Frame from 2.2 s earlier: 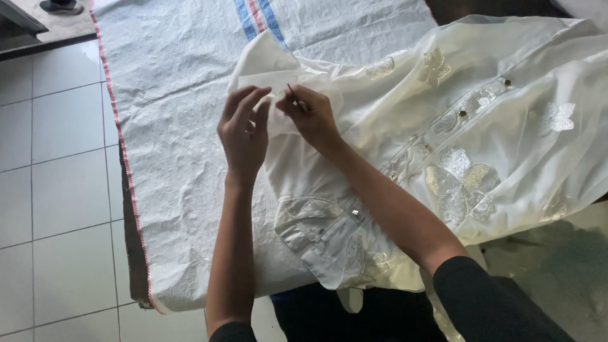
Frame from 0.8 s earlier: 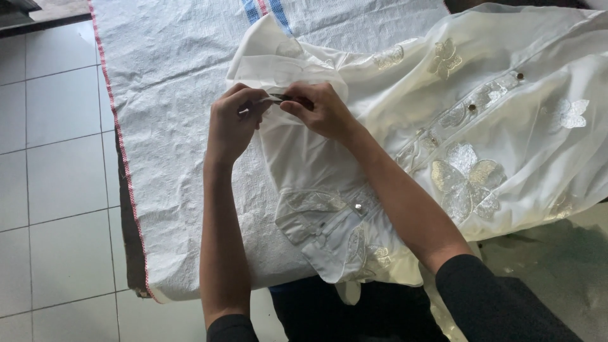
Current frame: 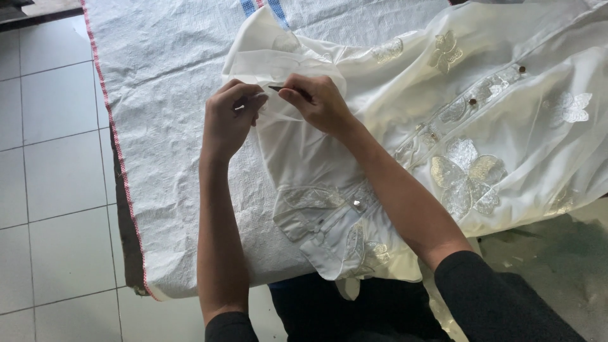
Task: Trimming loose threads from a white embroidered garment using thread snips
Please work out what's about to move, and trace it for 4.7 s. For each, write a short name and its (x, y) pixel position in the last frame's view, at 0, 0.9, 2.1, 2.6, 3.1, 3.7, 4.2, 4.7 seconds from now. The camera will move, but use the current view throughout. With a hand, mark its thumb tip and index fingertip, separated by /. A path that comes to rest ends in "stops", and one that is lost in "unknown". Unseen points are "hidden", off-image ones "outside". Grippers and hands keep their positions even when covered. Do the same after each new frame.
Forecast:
white embroidered dress: (473, 106) (472, 107) (475, 106) (481, 105) (466, 108) (473, 114) (479, 128) (305, 166)
thread snips: (281, 90) (280, 92) (293, 87) (273, 109) (393, 261) (399, 266) hidden hidden
left hand: (262, 95)/(263, 92) (263, 95)/(265, 94) (256, 93)/(255, 90) (165, 77)/(107, 71) (287, 171)/(268, 181) (264, 145)/(268, 160) outside (73, 136)/(49, 135)
right hand: (279, 89)/(283, 99) (275, 91)/(285, 100) (277, 93)/(277, 92) (260, 119)/(256, 115) (374, 296)/(382, 264) (387, 276)/(394, 261) outside (332, 287)/(318, 280)

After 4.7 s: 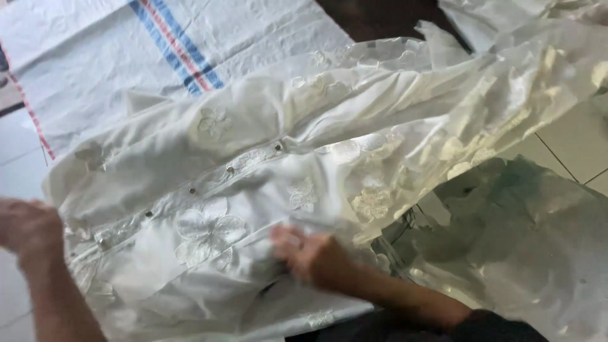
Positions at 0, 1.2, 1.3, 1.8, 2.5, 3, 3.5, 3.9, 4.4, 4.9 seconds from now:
white embroidered dress: (257, 173) (268, 181) (268, 181) (264, 178) (261, 178) (261, 181) (269, 176) stops
thread snips: hidden (321, 174) (309, 148) (295, 136) (295, 138) (287, 140) (308, 115) (306, 119) (295, 140) (295, 144)
left hand: (30, 199)/(6, 204) (290, 138)/(284, 134) (285, 133)/(281, 132) (276, 126)/(272, 127) (274, 125)/(272, 127) (278, 128)/(275, 129) (161, 120)/(127, 106) (291, 139)/(290, 134) (277, 133)/(273, 135) (279, 134)/(274, 137)
right hand: (288, 251)/(276, 250) (314, 181)/(310, 167) (303, 152)/(304, 143) (296, 143)/(305, 141) (295, 146)/(306, 142) (289, 147)/(298, 146) (307, 122)/(317, 119) (304, 128)/(315, 122) (293, 150)/(300, 143) (290, 149)/(297, 148)

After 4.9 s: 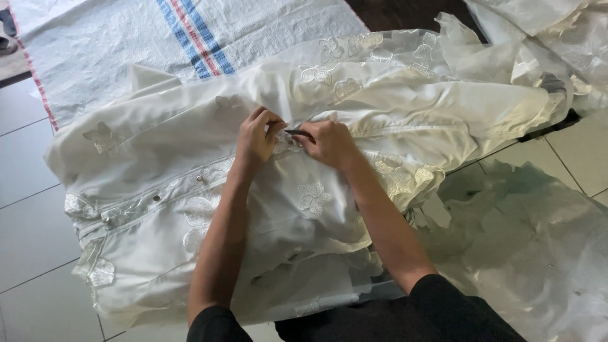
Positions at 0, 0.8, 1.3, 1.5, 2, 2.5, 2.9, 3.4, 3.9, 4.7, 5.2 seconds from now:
thread snips: (300, 133) (326, 104) (324, 130) (321, 139) (308, 148) (334, 127) (378, 114) (378, 112) (350, 122) (333, 132) (348, 135)
left hand: (285, 121)/(279, 124) (295, 147)/(294, 143) (296, 153)/(293, 149) (294, 144)/(292, 142) (291, 141)/(291, 143) (297, 153)/(296, 145) (294, 135)/(294, 131) (311, 140)/(315, 139) (301, 129)/(299, 128) (293, 132)/(301, 125) (301, 140)/(307, 136)
right hand: (295, 137)/(302, 137) (314, 107)/(325, 114) (315, 138)/(330, 140) (311, 145)/(327, 145) (307, 155)/(315, 156) (326, 132)/(336, 137) (381, 117)/(367, 127) (382, 115)/(367, 126) (341, 123)/(340, 133) (325, 139)/(340, 144) (337, 139)/(349, 146)

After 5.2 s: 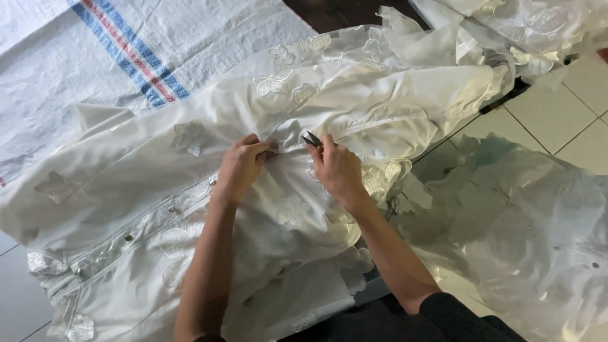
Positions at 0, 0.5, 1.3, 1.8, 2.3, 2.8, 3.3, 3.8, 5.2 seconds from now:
white embroidered dress: (252, 182) (250, 180) (247, 184) (247, 184) (252, 180) (243, 192) stops
thread snips: (313, 142) (307, 143) (308, 133) (361, 123) (328, 175) (264, 238) (268, 216) (257, 156) (251, 157)
left hand: (268, 154)/(273, 149) (266, 146)/(268, 144) (70, 186)/(79, 185) (212, 198)/(205, 195) (255, 139)/(250, 147) (223, 147)/(231, 153) (228, 148)/(237, 153) (226, 147)/(238, 151) (227, 148)/(237, 157)
right hand: (303, 147)/(317, 151) (298, 149)/(311, 153) (305, 138)/(307, 145) (352, 120)/(345, 131) (331, 180)/(324, 170) (270, 232)/(270, 228) (272, 221)/(263, 213) (257, 164)/(257, 163) (252, 162)/(256, 163)

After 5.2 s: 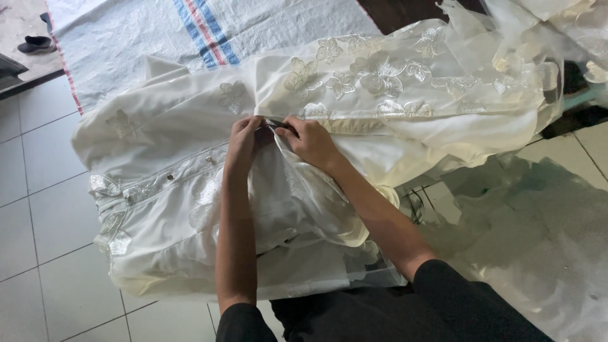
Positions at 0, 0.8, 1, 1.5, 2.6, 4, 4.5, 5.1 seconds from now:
thread snips: (280, 125) (311, 109) (316, 123) (322, 124) (328, 124) (295, 131) (294, 123) (289, 132)
left hand: (261, 114)/(268, 124) (259, 122)/(255, 117) (269, 126)/(283, 132) (284, 141)/(277, 132) (286, 132)/(283, 131) (277, 128)/(278, 126) (281, 128)/(278, 128) (282, 130)/(278, 131)
right hand: (280, 130)/(283, 132) (308, 114)/(308, 123) (301, 138)/(311, 123) (308, 147)/(325, 114) (309, 140)/(322, 114) (292, 143)/(291, 128) (300, 128)/(309, 130) (291, 135)/(299, 137)

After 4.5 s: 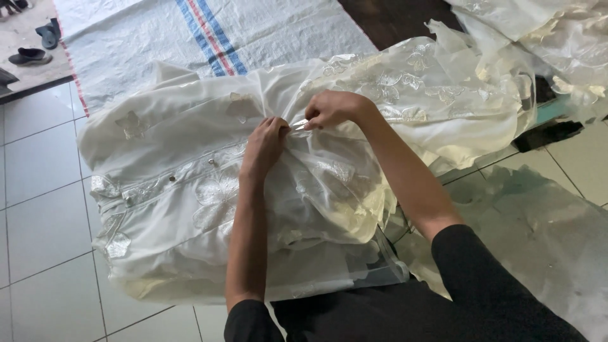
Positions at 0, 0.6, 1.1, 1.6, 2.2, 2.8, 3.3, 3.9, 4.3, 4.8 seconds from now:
white embroidered dress: (269, 160) (268, 161) (268, 161) (278, 157) (292, 151) (278, 154) (280, 152) (286, 150) (286, 146) (271, 146)
thread snips: (301, 124) (297, 132) (306, 123) (448, 151) (439, 196) (392, 217) (393, 228) (432, 208) (523, 224) (362, 160)
left hand: (289, 129)/(286, 129) (290, 130)/(286, 132) (279, 122)/(276, 124) (267, 113)/(263, 117) (349, 184)/(356, 169) (389, 188)/(385, 189) (344, 154)/(344, 156) (327, 150)/(325, 155) (308, 146)/(307, 149) (349, 199)/(320, 149)
right hand: (307, 129)/(315, 131) (300, 135)/(306, 138) (309, 127)/(307, 132) (436, 146)/(437, 146) (437, 192)/(436, 191) (386, 216)/(398, 210) (386, 240)/(384, 229) (421, 200)/(439, 197) (506, 209)/(517, 204) (343, 180)/(339, 169)

